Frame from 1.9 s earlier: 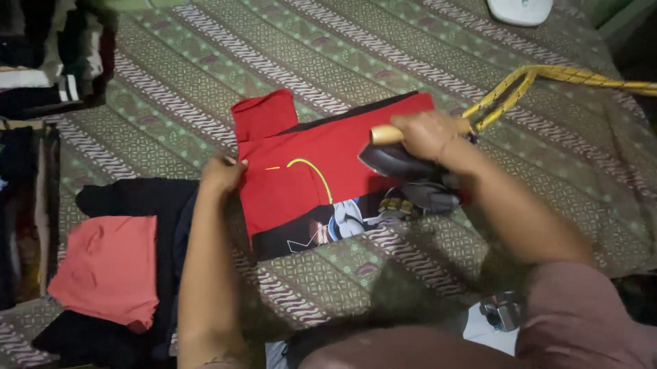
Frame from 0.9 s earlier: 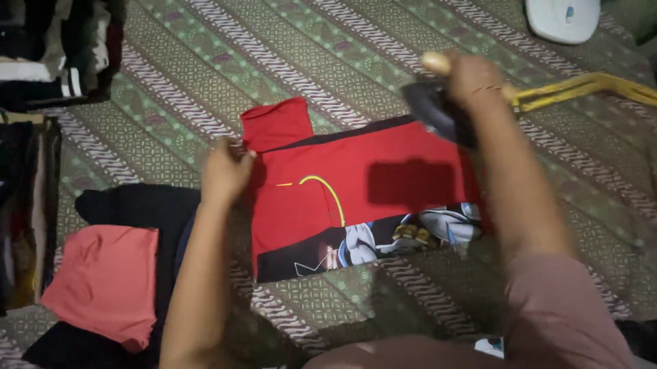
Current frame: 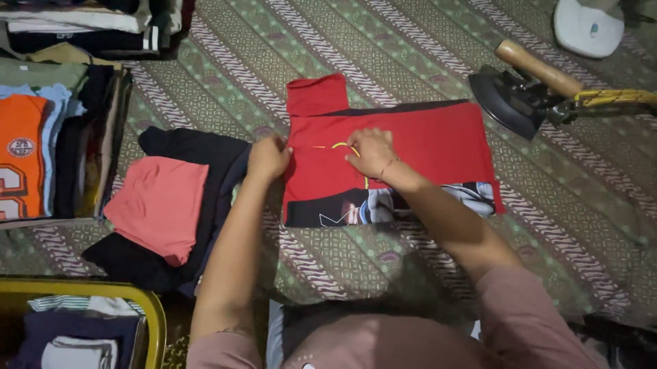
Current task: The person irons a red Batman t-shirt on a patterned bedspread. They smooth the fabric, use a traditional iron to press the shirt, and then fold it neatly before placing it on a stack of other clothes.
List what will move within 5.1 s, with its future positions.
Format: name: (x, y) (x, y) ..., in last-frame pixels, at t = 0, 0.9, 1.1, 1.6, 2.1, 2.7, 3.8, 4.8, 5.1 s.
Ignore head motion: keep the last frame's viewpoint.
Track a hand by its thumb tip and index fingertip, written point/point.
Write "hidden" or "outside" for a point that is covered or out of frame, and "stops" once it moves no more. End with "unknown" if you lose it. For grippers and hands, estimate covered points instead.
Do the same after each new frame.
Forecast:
red Batman t-shirt: (395, 159) (395, 176) (393, 175) (387, 168) (384, 171) (404, 166) (386, 174) (395, 186) (392, 187)
left hand: (289, 151)/(282, 148) (302, 104)/(299, 99) (306, 91)/(293, 78) (300, 80)/(296, 68) (302, 153)/(297, 144) (292, 184)/(297, 177) (310, 113)/(297, 110) (295, 189)/(312, 179) (290, 153)/(283, 155)
right hand: (349, 159)/(351, 146) (462, 111)/(458, 111) (469, 112)/(466, 112) (469, 126)/(468, 118) (383, 150)/(381, 142) (358, 182)/(352, 174) (454, 125)/(448, 109) (472, 169)/(469, 162) (479, 162)/(480, 153)

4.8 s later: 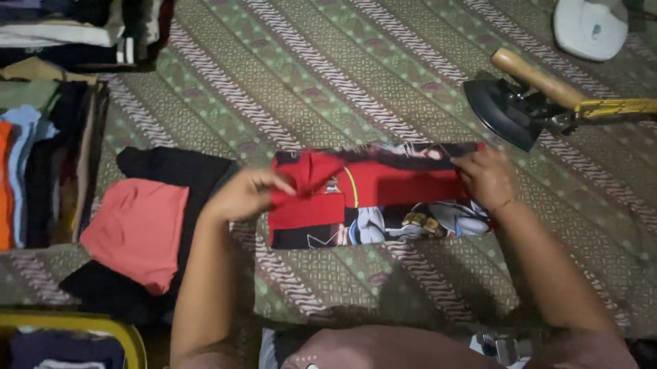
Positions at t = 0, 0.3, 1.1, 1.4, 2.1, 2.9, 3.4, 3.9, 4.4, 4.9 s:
red Batman t-shirt: (380, 195) (378, 193) (374, 189) (371, 189) (375, 188) (373, 192) (372, 199) (388, 195) (386, 199) (394, 192)
left hand: (275, 203)/(292, 192) (271, 163)/(264, 165) (273, 152)/(259, 150) (273, 149)/(253, 148) (279, 172)/(267, 168) (276, 156)/(262, 162) (282, 187)/(276, 182) (294, 242)/(293, 231) (284, 246)/(290, 238) (303, 230)/(295, 221)
right hand: (460, 172)/(457, 164) (467, 164)/(468, 155) (461, 154)/(471, 136) (461, 152)/(473, 138) (473, 157)/(467, 152) (458, 146)/(461, 136) (413, 175)/(412, 162) (331, 212)/(329, 205) (352, 238)/(352, 228) (377, 214)/(376, 208)

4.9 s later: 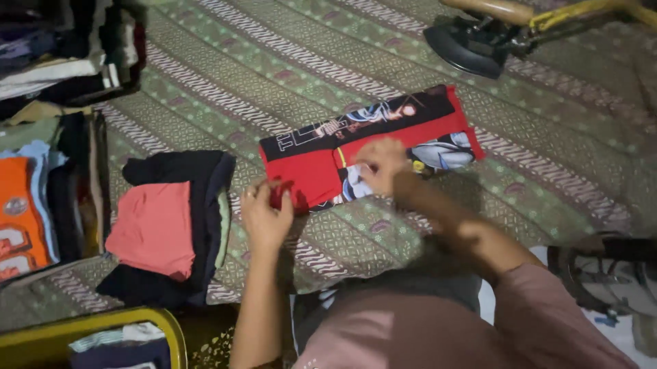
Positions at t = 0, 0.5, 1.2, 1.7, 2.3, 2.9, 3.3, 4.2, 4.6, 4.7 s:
red Batman t-shirt: (368, 141) (373, 132) (367, 135) (368, 115) (361, 128) (362, 134) (344, 143) (316, 143) (352, 171) (360, 149)
black iron with wooden handle: (472, 38) (472, 38) (472, 38) (476, 61) (489, 53) (402, 103) (409, 96) (297, 127) (324, 146) (327, 163)
left hand: (290, 193)/(281, 186) (323, 145)/(301, 124) (332, 150)/(310, 124) (294, 168)/(270, 152) (288, 171)/(276, 158) (281, 176)/(271, 164) (283, 177)/(271, 165) (275, 181)/(255, 173) (297, 213)/(287, 212) (289, 210)/(283, 210)
right hand: (359, 168)/(357, 163) (441, 106)/(446, 87) (424, 82)/(446, 57) (487, 43)/(495, 32) (516, 31)/(520, 13) (406, 82)/(397, 80) (411, 75)/(400, 66) (281, 102)/(273, 103) (314, 122)/(310, 123) (315, 143)/(312, 143)

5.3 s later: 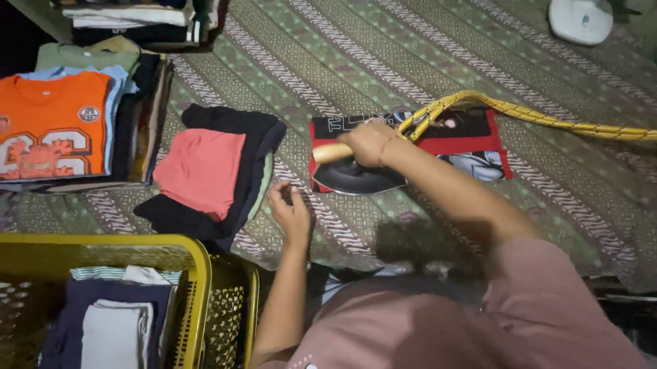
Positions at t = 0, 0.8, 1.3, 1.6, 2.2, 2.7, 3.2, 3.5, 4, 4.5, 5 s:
red Batman t-shirt: (423, 149) (423, 149) (423, 149) (423, 149) (438, 124) (416, 138) (442, 115) (459, 105) (410, 140) (400, 143) (364, 119)
black iron with wooden handle: (359, 170) (357, 172) (369, 170) (434, 179) (451, 147) (429, 129) (532, 120) (550, 114) (553, 120) stops
left hand: (295, 188)/(290, 183) (285, 188)/(284, 181) (294, 186)/(288, 178) (309, 188)/(297, 183) (314, 164)/(310, 157) (316, 128)/(306, 128) (321, 113)/(312, 111) (370, 133)/(359, 117) (453, 196)/(449, 169) (449, 143)/(436, 127) (341, 116)/(355, 118)
right hand: (357, 149)/(350, 150) (354, 152)/(346, 152) (365, 145)/(360, 144) (448, 159)/(441, 157) (472, 121)/(459, 118) (438, 96)/(435, 97) (558, 88)/(551, 80) (563, 102)/(579, 81) (480, 141)/(499, 149) (476, 129)/(482, 129) (368, 123)/(361, 121)

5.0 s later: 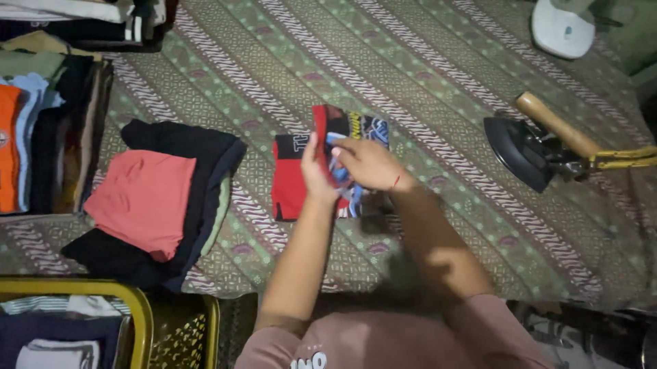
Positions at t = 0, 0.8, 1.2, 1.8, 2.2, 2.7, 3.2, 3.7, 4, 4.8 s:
red Batman t-shirt: (331, 164) (291, 183) (333, 191) (372, 212) (365, 181) (396, 164) (410, 153) (415, 170) (387, 168) (373, 156)
black iron with wooden handle: (534, 147) (534, 147) (534, 147) (534, 147) (534, 147) (534, 147) (534, 147) (534, 147) (523, 136) (465, 151)
left hand: (313, 138)/(329, 139) (275, 166)/(256, 146) (298, 186)/(286, 162) (308, 180)/(297, 165) (308, 143)/(300, 145) (361, 138)/(356, 120) (365, 158)/(346, 131) (333, 190)/(313, 164) (311, 166)/(298, 150) (328, 207)/(316, 193)
right hand: (340, 153)/(334, 148) (290, 189)/(292, 155) (363, 219)/(376, 182) (399, 215)/(398, 188) (382, 137)/(389, 139) (391, 135)/(402, 115) (386, 166)/(413, 138) (484, 126)/(516, 103) (536, 118)/(546, 109) (482, 137)/(482, 114)

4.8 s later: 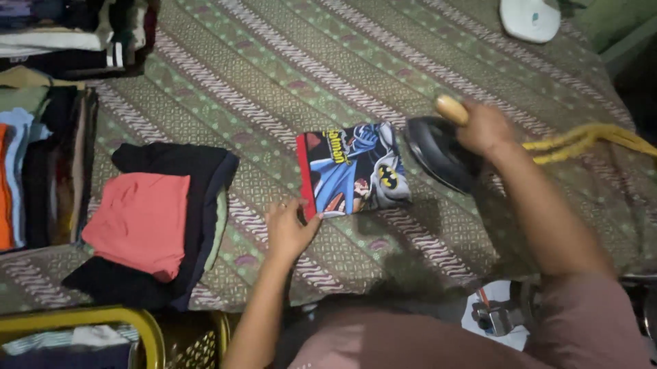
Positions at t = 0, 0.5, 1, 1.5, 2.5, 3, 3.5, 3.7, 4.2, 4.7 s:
red Batman t-shirt: (352, 171) (311, 197) (316, 220) (316, 220) (355, 173) (354, 172) (359, 172) (359, 167) (363, 176) (364, 174)
black iron with wooden handle: (448, 149) (331, 158) (334, 157) (341, 202) (376, 145) (410, 198) (464, 161) (497, 148) (509, 159) (509, 159)
left hand: (320, 220)/(306, 207) (312, 235)/(303, 226) (301, 230)/(300, 229) (258, 235)/(254, 233) (309, 221)/(301, 216) (309, 226)/(303, 225) (313, 227)/(310, 224) (300, 201)/(298, 195) (351, 119)/(345, 123) (365, 119)/(358, 124)
right hand: (461, 133)/(459, 111) (325, 132)/(318, 129) (336, 131)/(329, 127) (331, 181)/(328, 179) (379, 121)/(371, 112) (423, 170)/(397, 168) (476, 147)/(465, 132) (508, 133)/(515, 116) (429, 211)/(423, 204) (418, 218)/(417, 204)

